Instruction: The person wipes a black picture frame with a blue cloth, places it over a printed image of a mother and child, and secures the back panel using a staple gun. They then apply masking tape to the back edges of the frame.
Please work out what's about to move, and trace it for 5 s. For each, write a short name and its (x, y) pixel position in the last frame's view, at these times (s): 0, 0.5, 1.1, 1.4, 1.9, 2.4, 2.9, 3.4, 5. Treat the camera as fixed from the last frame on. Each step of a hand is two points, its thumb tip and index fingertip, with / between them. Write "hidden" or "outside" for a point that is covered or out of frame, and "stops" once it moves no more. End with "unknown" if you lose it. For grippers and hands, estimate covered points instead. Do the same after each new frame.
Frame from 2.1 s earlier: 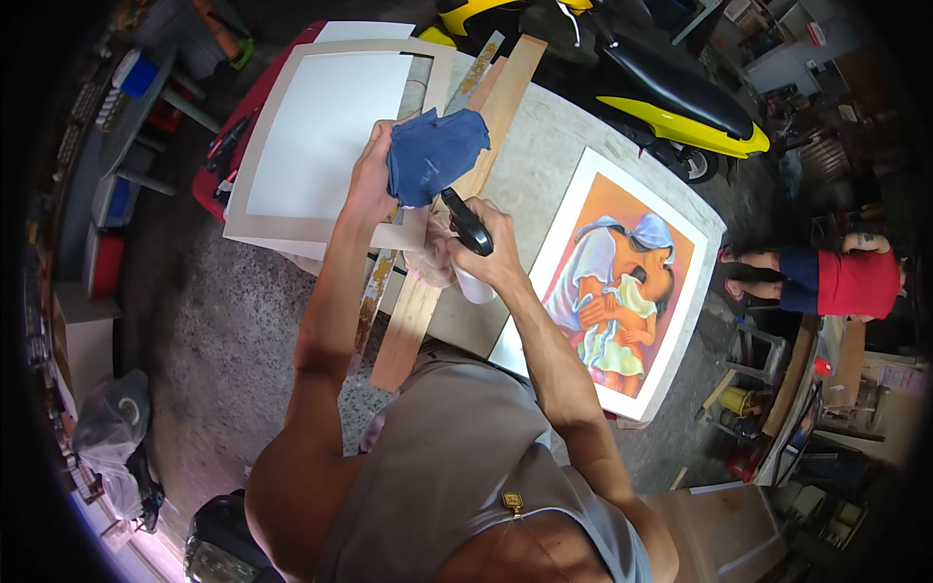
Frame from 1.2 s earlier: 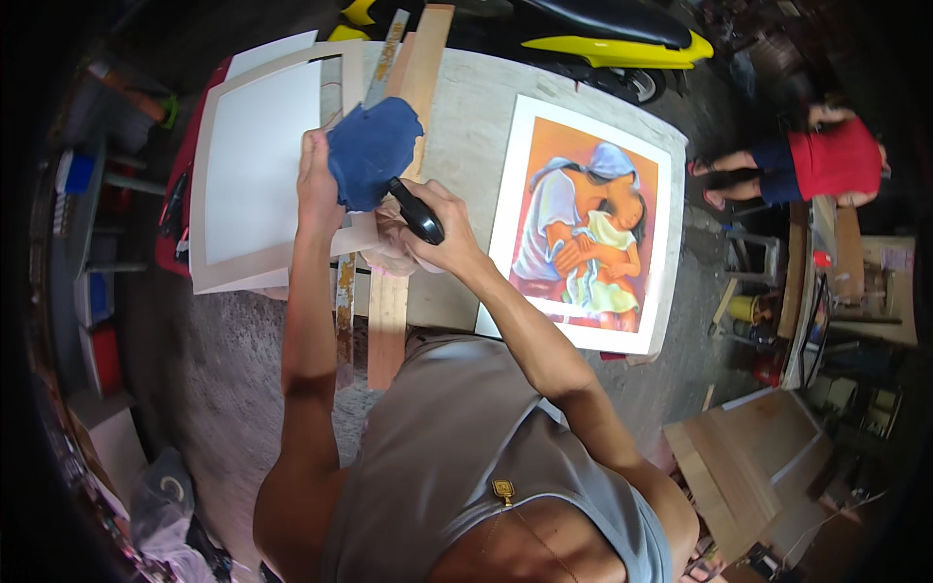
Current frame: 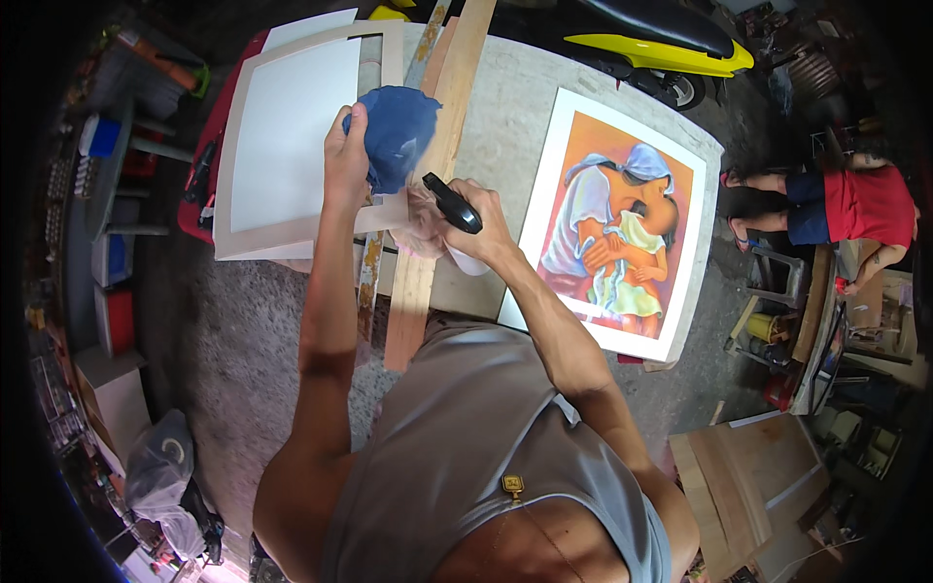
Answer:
blue cloth: (397, 136) (373, 196) (677, 327) (767, 417) (772, 438) (811, 391) (850, 398) (866, 409) (877, 423)
spray bottle with black nozzle: (459, 223) (484, 151) (503, 169) stops
black picture frame: hidden hidden (831, 372) (831, 372) (831, 372) (835, 375) (862, 378) (871, 382) (876, 392)
left hand: (355, 104)/(375, 107) (358, 181)/(342, 169) (689, 300)/(683, 270) (761, 437)/(767, 409) (784, 403)/(788, 395) (802, 370)/(803, 372) (857, 382)/(860, 376) (878, 370)/(881, 360) (900, 357)/(905, 355)
right hand: (445, 221)/(441, 203) (461, 158)/(476, 121) (679, 344)/(673, 316) (765, 421)/(762, 405) (776, 448)/(773, 437) (809, 389)/(812, 391) (851, 399)/(849, 399) (866, 405)/(867, 409) (875, 434)/(876, 422)

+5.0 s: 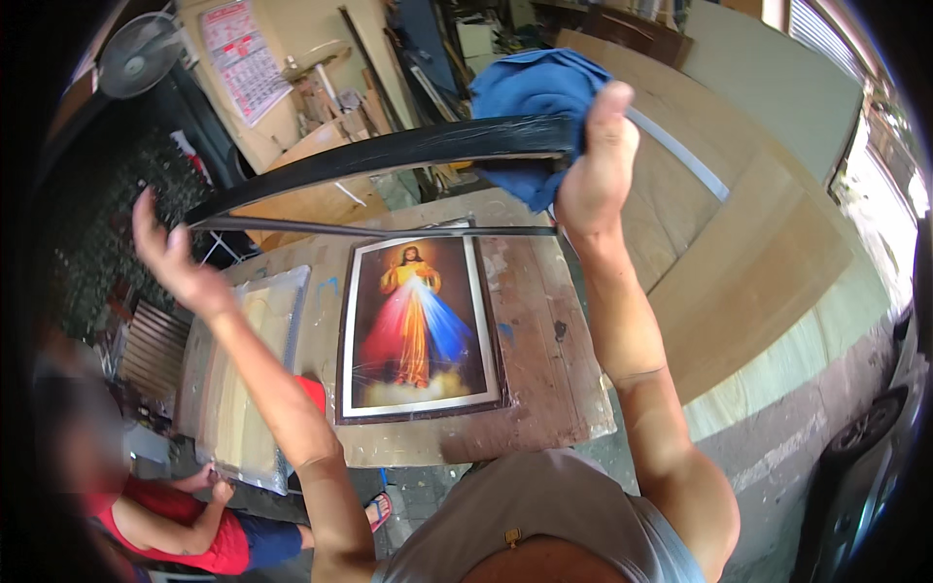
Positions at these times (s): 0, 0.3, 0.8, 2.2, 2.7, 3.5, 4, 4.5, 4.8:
blue cloth: (534, 117) (378, 176) (364, 266) (550, 240) (479, 233) (533, 230) (563, 218) (445, 368) (470, 347)
black picture frame: (386, 178) (383, 218) (442, 251) (329, 228) (312, 212) (344, 255) (376, 241) (386, 209) (379, 219)
left hand: (170, 228)/(151, 191) (287, 190)/(299, 223) (280, 285)/(304, 284) (245, 150)/(278, 150) (273, 148)/(278, 159) (239, 293)/(260, 297) (259, 280)/(278, 280) (294, 287)/(316, 290) (278, 323)/(301, 307)
right hand: (632, 95)/(521, 110) (343, 264)/(387, 158) (371, 324)/(374, 243) (590, 221)/(552, 210) (443, 285)/(462, 210) (528, 233)/(524, 215) (542, 224)/(547, 194) (451, 354)/(452, 352) (469, 374)/(458, 332)

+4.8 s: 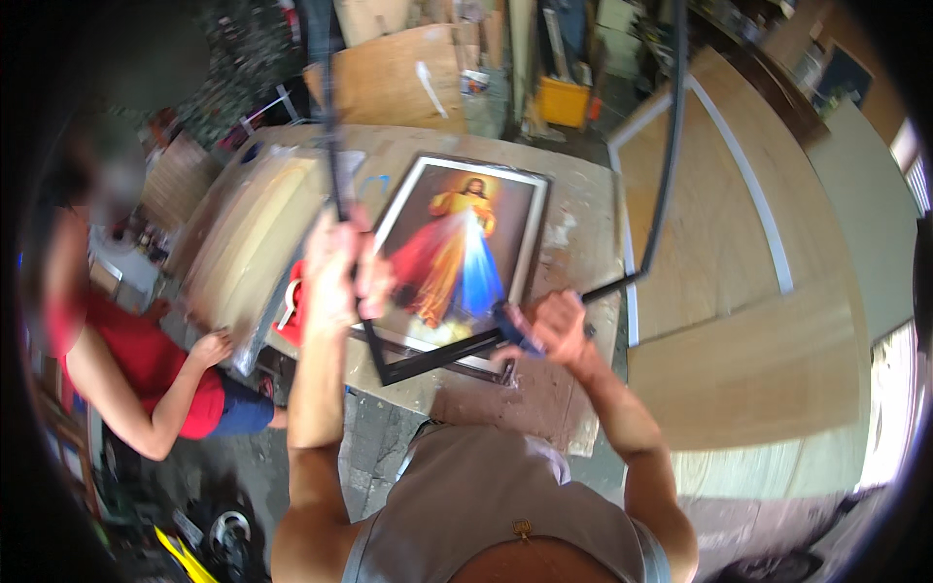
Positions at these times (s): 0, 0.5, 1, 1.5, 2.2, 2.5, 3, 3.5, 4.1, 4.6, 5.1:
blue cloth: (516, 329) (817, 265) (768, 163) (808, 161) (778, 42) (749, 50) (494, 184) (738, 59) (812, 66) (840, 51) hidden
black picture frame: (496, 160) (483, 114) (507, 17) (516, 104) (669, 169) (651, 162) (673, 190) (611, 179) (563, 193) (593, 157) (707, 142)
left hand: (328, 225)/(362, 217) (194, 227)/(223, 210) (282, 207)/(300, 181) (242, 81)/(235, 90) (490, 162)/(451, 190) (512, 181)/(485, 204) (563, 189)/(500, 135) (417, 239)/(363, 270) (286, 343)/(272, 366) (353, 310)/(337, 268) (539, 295)/(525, 262)
right hand: (500, 353)/(512, 309) (828, 293)/(802, 237) (756, 140)/(747, 142) (775, 166)/(795, 146) (786, 50)/(776, 45) (763, 62)/(752, 58) (461, 184)/(552, 135) (721, 80)/(728, 46) (828, 71)/(822, 63) unknown

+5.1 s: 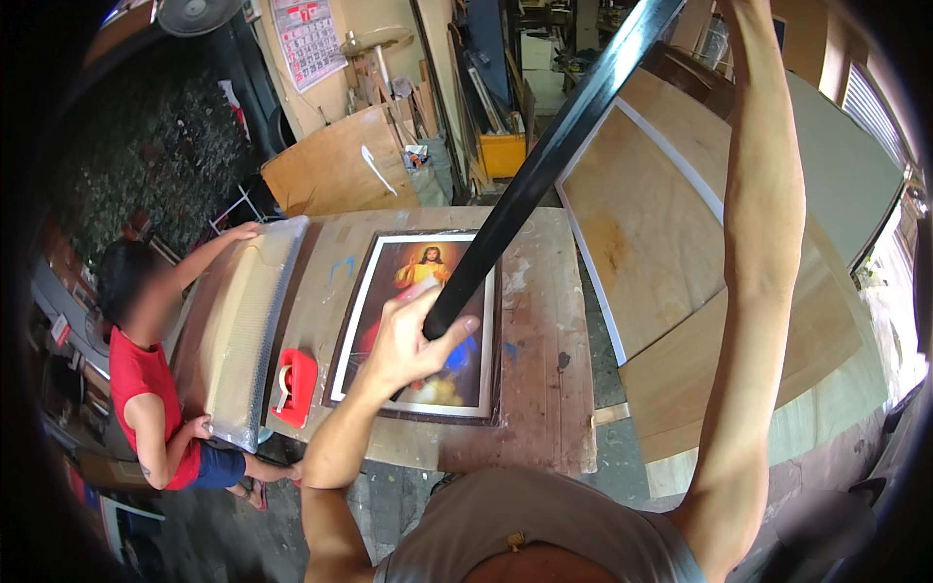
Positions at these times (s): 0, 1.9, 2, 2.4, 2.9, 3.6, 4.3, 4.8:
black picture frame: (547, 163) (183, 321) (169, 490) outside hidden hidden hidden (125, 537)
left hand: (477, 324)/(461, 302) (156, 330)/(164, 244) (144, 414)/(162, 396) unknown

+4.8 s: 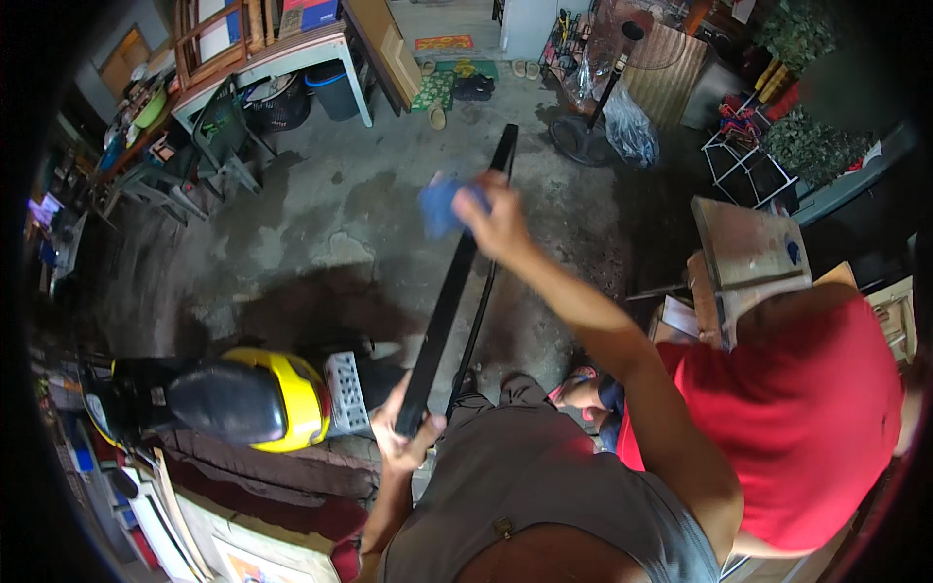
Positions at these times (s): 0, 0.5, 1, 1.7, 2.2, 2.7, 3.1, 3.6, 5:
blue cloth: (449, 206) (473, 3) outside outside outside outside outside outside outside
black picture frame: (464, 291) (455, 34) outside outside outside outside outside outside outside
left hand: (444, 415)/(413, 367) (429, 69)/(412, 60) outside outside outside outside outside outside outside
right hand: (452, 202)/(462, 200) (476, 6)/outside outside outside outside outside outside outside outside

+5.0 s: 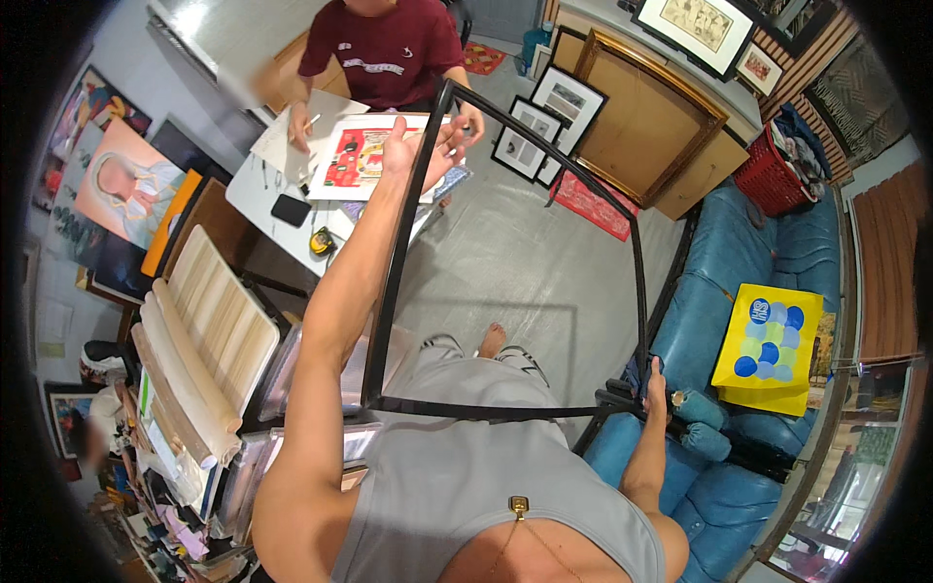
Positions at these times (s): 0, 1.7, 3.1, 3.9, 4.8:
blue cloth: (641, 379) hidden hidden hidden (615, 157)
black picture frame: (510, 270) (532, 235) (533, 250) (582, 200) (575, 110)
left hand: (400, 117)/(455, 120) (488, 116)/(513, 120) (500, 138)/(520, 138) (545, 83)/(568, 96) (604, 124)/(619, 140)
right hand: (655, 355)/(637, 366) (560, 374)/(550, 402) (553, 404)/(550, 430) (618, 348)/(616, 371) (621, 182)/(612, 145)

